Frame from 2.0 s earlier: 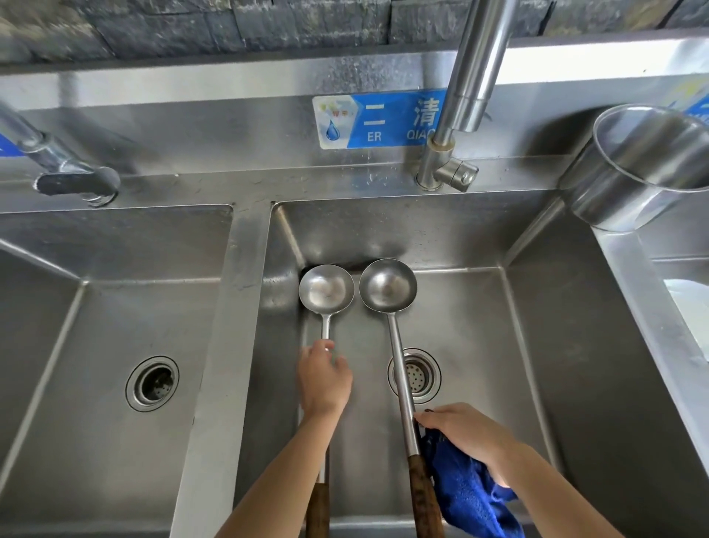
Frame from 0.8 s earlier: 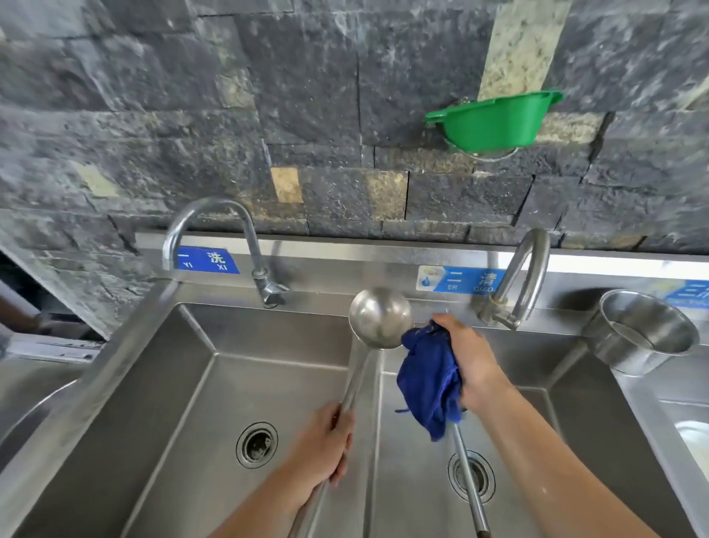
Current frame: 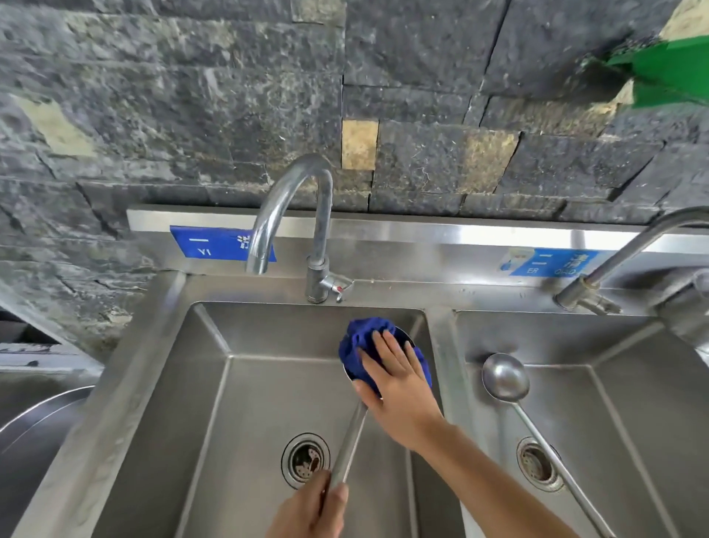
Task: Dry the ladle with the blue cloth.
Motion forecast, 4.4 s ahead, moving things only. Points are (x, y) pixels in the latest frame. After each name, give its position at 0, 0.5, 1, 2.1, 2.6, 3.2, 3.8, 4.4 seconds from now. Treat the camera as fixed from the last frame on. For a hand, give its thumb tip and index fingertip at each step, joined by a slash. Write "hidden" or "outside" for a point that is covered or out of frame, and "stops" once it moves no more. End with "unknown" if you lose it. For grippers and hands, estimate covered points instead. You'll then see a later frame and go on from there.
steel ladle with wooden handle: (350, 440) (356, 441) (366, 445) (364, 453) (386, 421) (415, 415) (414, 411) (425, 415)
blue cloth: (371, 349) (364, 374) (373, 369) (377, 447) (497, 366) (450, 351) (434, 321) (428, 336)
left hand: (348, 484)/(347, 498) (355, 484)/(354, 494) (370, 484)/(366, 497) (369, 481)/(371, 502) (399, 443)/(393, 486) (422, 427)/(422, 467) (420, 420)/(410, 481) (421, 423)/(421, 478)
right hand: (357, 379)/(359, 353) (383, 388)/(370, 382) (376, 391)/(369, 391) (379, 452)/(368, 435) (548, 348)/(523, 331) (445, 372)/(430, 357) (426, 361)/(411, 346) (430, 320)/(419, 328)

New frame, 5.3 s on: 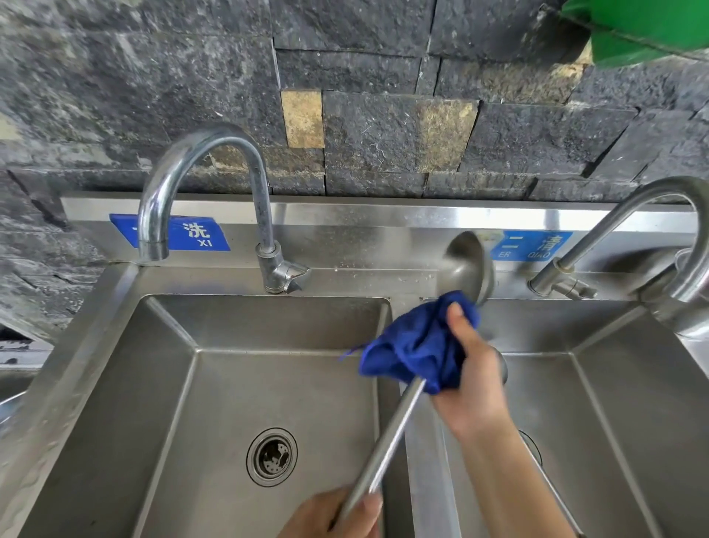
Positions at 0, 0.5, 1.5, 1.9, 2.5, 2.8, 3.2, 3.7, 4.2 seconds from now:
steel ladle with wooden handle: (404, 408) (420, 351) (422, 414) (430, 417) (416, 369) (503, 417) (568, 474) (577, 517) hidden
blue cloth: (421, 344) (378, 418) (429, 350) (430, 424) outside outside outside outside hidden
left hand: (390, 499)/(377, 525) (391, 488)/(378, 441) unknown
right hand: (449, 308)/(416, 318) (373, 394)/(373, 397) (415, 336)/(419, 360) (417, 400)/(414, 403) unknown

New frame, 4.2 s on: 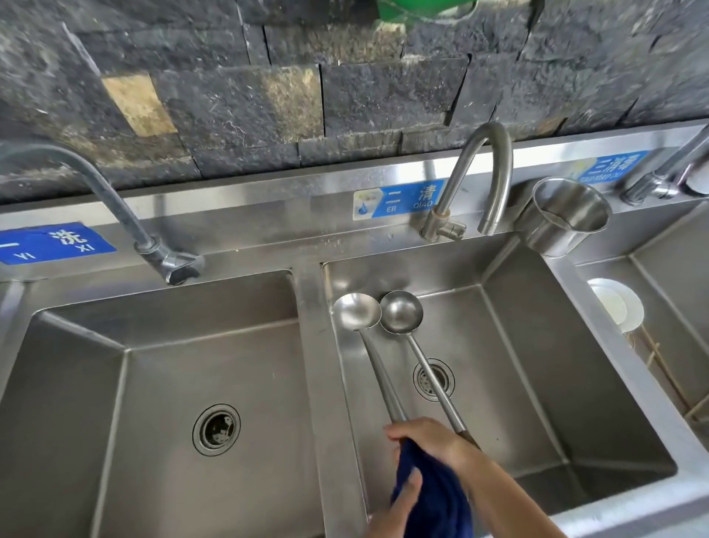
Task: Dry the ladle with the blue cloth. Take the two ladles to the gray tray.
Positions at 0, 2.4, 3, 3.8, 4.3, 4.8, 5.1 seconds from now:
steel ladle with wooden handle: hidden (381, 411) (381, 411) (381, 411) (381, 411) (381, 411) (376, 392)
blue cloth: hidden (409, 438) (373, 404) (317, 394) (325, 389) stops

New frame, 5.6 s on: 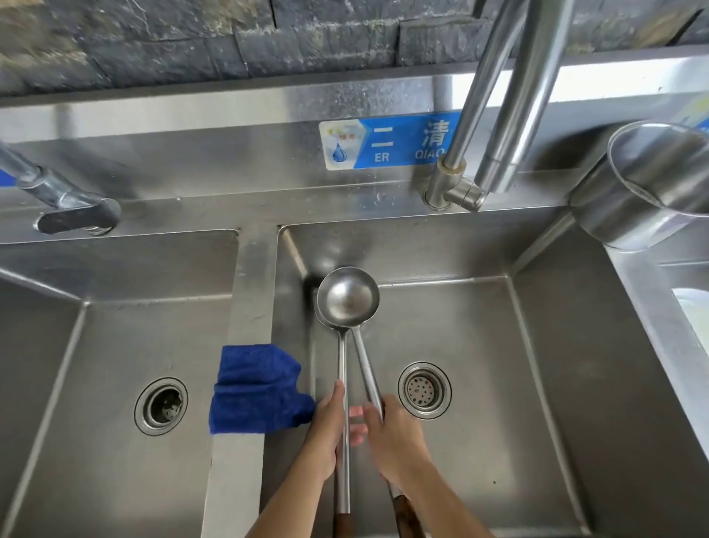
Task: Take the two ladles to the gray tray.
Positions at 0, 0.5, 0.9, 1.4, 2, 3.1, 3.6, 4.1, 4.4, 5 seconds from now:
steel ladle with wooden handle: (343, 410) (341, 410) (341, 402) (355, 400) (403, 433) hidden hidden hidden hidden hidden
steel ladle with dark wooden handle: (376, 399) (358, 404) (356, 406) (364, 403) (420, 431) hidden hidden hidden hidden hidden
left hand: (342, 383)/(352, 395) (355, 369)/(353, 387) (377, 378)/(351, 382) (383, 385)/(371, 392) (442, 383)/(432, 398) unknown
right hand: (371, 401)/(369, 412) (345, 405)/(346, 426) (319, 450)/(327, 454) (357, 473)/(357, 455) outside/(377, 537) unknown

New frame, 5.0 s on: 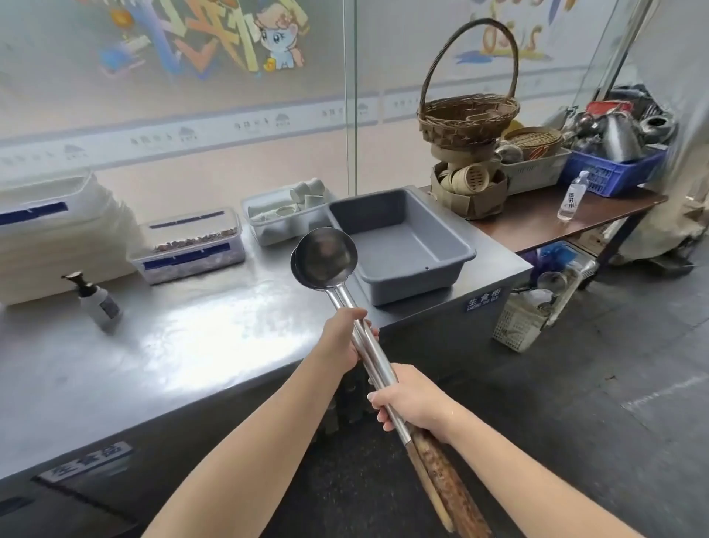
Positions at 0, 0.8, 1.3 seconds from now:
steel ladle with wooden handle: (374, 377) (419, 259) (406, 239)
steel ladle with dark wooden handle: (384, 375) (426, 258) (411, 238)
left hand: (369, 317)/(366, 319) (414, 225)/(413, 228) (401, 218)/(402, 221)
right hand: (373, 400)/(374, 387) (418, 257)/(415, 258) (403, 236)/(403, 234)

